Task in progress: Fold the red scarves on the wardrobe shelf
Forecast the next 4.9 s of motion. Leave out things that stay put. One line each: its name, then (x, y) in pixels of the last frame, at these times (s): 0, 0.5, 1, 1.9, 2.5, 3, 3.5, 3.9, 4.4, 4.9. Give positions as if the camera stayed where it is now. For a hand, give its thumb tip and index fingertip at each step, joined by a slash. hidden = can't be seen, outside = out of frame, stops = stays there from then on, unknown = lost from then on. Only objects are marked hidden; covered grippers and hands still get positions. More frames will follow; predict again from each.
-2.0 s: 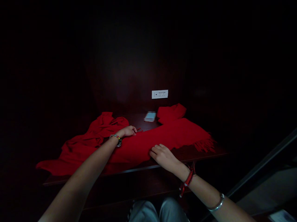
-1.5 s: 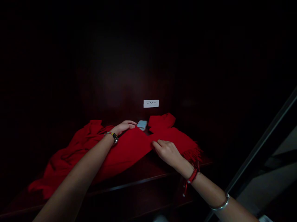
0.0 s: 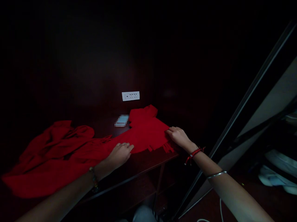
long red fringed scarf: (132, 139) (129, 145) (125, 150) (127, 151) (128, 146) (128, 146) (127, 150) (105, 161) (100, 162) (100, 159)
left hand: (131, 153)/(133, 149) (127, 159)/(127, 159) (112, 154)/(114, 151) (118, 154)/(122, 154) (131, 165)/(132, 158) (118, 158)/(128, 158) (119, 163)/(126, 156) (92, 159)/(96, 156) (71, 164)/(78, 158) (20, 171)/(29, 162)
right hand: (169, 133)/(167, 133) (172, 136)/(168, 135) (158, 144)/(156, 143) (161, 142)/(159, 141) (158, 146)/(157, 145) (158, 145)/(156, 144) (154, 149)/(149, 146) (118, 153)/(116, 145) (119, 155)/(117, 145) (120, 154)/(118, 144)

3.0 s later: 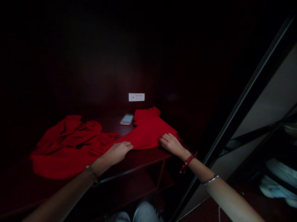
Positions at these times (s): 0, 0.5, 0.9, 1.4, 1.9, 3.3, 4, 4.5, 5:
long red fringed scarf: (133, 141) (133, 144) (113, 152) (108, 153) (107, 150) (110, 154) (108, 152) (109, 154) (115, 152)
left hand: (125, 150)/(133, 151) (126, 154)/(132, 149) (102, 149)/(104, 147) (83, 151)/(89, 147) (42, 153)/(49, 146) (90, 154)/(96, 153) (74, 158)/(79, 158) (74, 174)/(78, 174) (103, 167)/(104, 165)
right hand: (161, 142)/(159, 141) (157, 145)/(152, 142) (124, 145)/(123, 139) (124, 148)/(123, 139) (126, 147)/(124, 139) (126, 152)/(124, 152) (132, 152)/(127, 150) (134, 159)/(130, 161) (132, 159)/(128, 160)

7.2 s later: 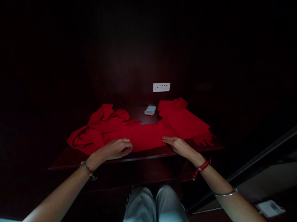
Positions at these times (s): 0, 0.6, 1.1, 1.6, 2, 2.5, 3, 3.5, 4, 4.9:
long red fringed scarf: (144, 136) (150, 135) (147, 134) (146, 134) (144, 136) (139, 136) (140, 136) (141, 136) (140, 135) (138, 133)
left hand: (131, 149)/(131, 152) (149, 139)/(145, 131) (147, 138)/(140, 129) (146, 138)/(140, 129) (138, 142)/(135, 132) (127, 142)/(127, 133) (130, 142)/(132, 134) (136, 131)/(138, 126) (135, 126)/(136, 126) (134, 125)/(135, 124)
right hand: (170, 143)/(161, 140) (159, 137)/(156, 131) (149, 130)/(153, 124) (150, 137)/(151, 129) (151, 137)/(152, 129) (148, 136)/(150, 129) (147, 137)/(147, 130) (151, 149)/(147, 148) (145, 148)/(142, 147) (142, 144)/(138, 143)

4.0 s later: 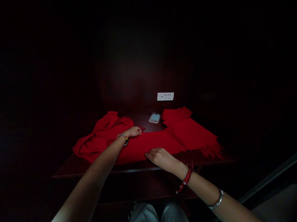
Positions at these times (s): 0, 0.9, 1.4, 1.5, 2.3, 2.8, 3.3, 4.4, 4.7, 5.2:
long red fringed scarf: (145, 144) (143, 141) (144, 140) (145, 137) (178, 134) (178, 136) (162, 142) (155, 142) (154, 140) (147, 144)
left hand: (140, 134)/(141, 134) (139, 133)/(140, 132) (140, 128)/(142, 128) (142, 123)/(144, 122) (186, 110)/(188, 109) (185, 114)/(186, 112) (142, 146)/(144, 141) (114, 138)/(119, 134) (105, 128)/(106, 125) (114, 138)/(115, 134)
right hand: (151, 158)/(147, 157) (148, 154)/(143, 152) (153, 151)/(151, 151) (157, 146)/(154, 145) (217, 130)/(213, 128) (214, 135)/(206, 129) (179, 144)/(175, 138) (182, 144)/(180, 143) (182, 144)/(180, 143) (160, 146)/(156, 137)

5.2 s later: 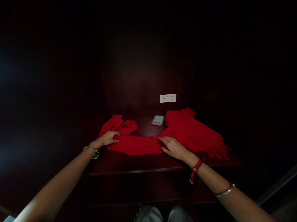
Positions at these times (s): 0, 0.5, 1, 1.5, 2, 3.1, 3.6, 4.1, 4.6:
left hand: (119, 140)/(120, 136) (115, 146)/(118, 136) (115, 138)/(111, 140) (101, 130)/(102, 130) (120, 145)/(124, 139) (127, 147)/(135, 144) (90, 141)/(94, 139) (104, 138)/(109, 133) (112, 129)/(114, 129)
right hand: (163, 147)/(159, 138) (163, 143)/(160, 136) (169, 142)/(166, 140) (169, 143)/(164, 139) (164, 145)/(161, 142) (163, 148)/(155, 144) (163, 148)/(158, 147) (164, 148)/(158, 145) (168, 141)/(163, 139)

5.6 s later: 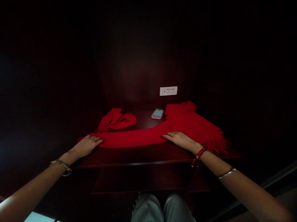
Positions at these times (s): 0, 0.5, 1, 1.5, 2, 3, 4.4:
long red fringed scarf: (146, 136) (146, 131) (147, 124) (147, 142) (146, 142) (147, 132) (146, 131)
left hand: (93, 143)/(103, 142) (89, 129)/(93, 127) (89, 117)/(86, 116) (82, 150)/(87, 149) (108, 140)/(111, 135) (105, 139)/(113, 137) (139, 132)/(141, 133)
right hand: (171, 138)/(162, 136) (172, 123)/(170, 123) (178, 113)/(177, 114) (177, 145)/(176, 148) (164, 129)/(160, 128) (166, 136)/(164, 137) (154, 133)/(151, 131)

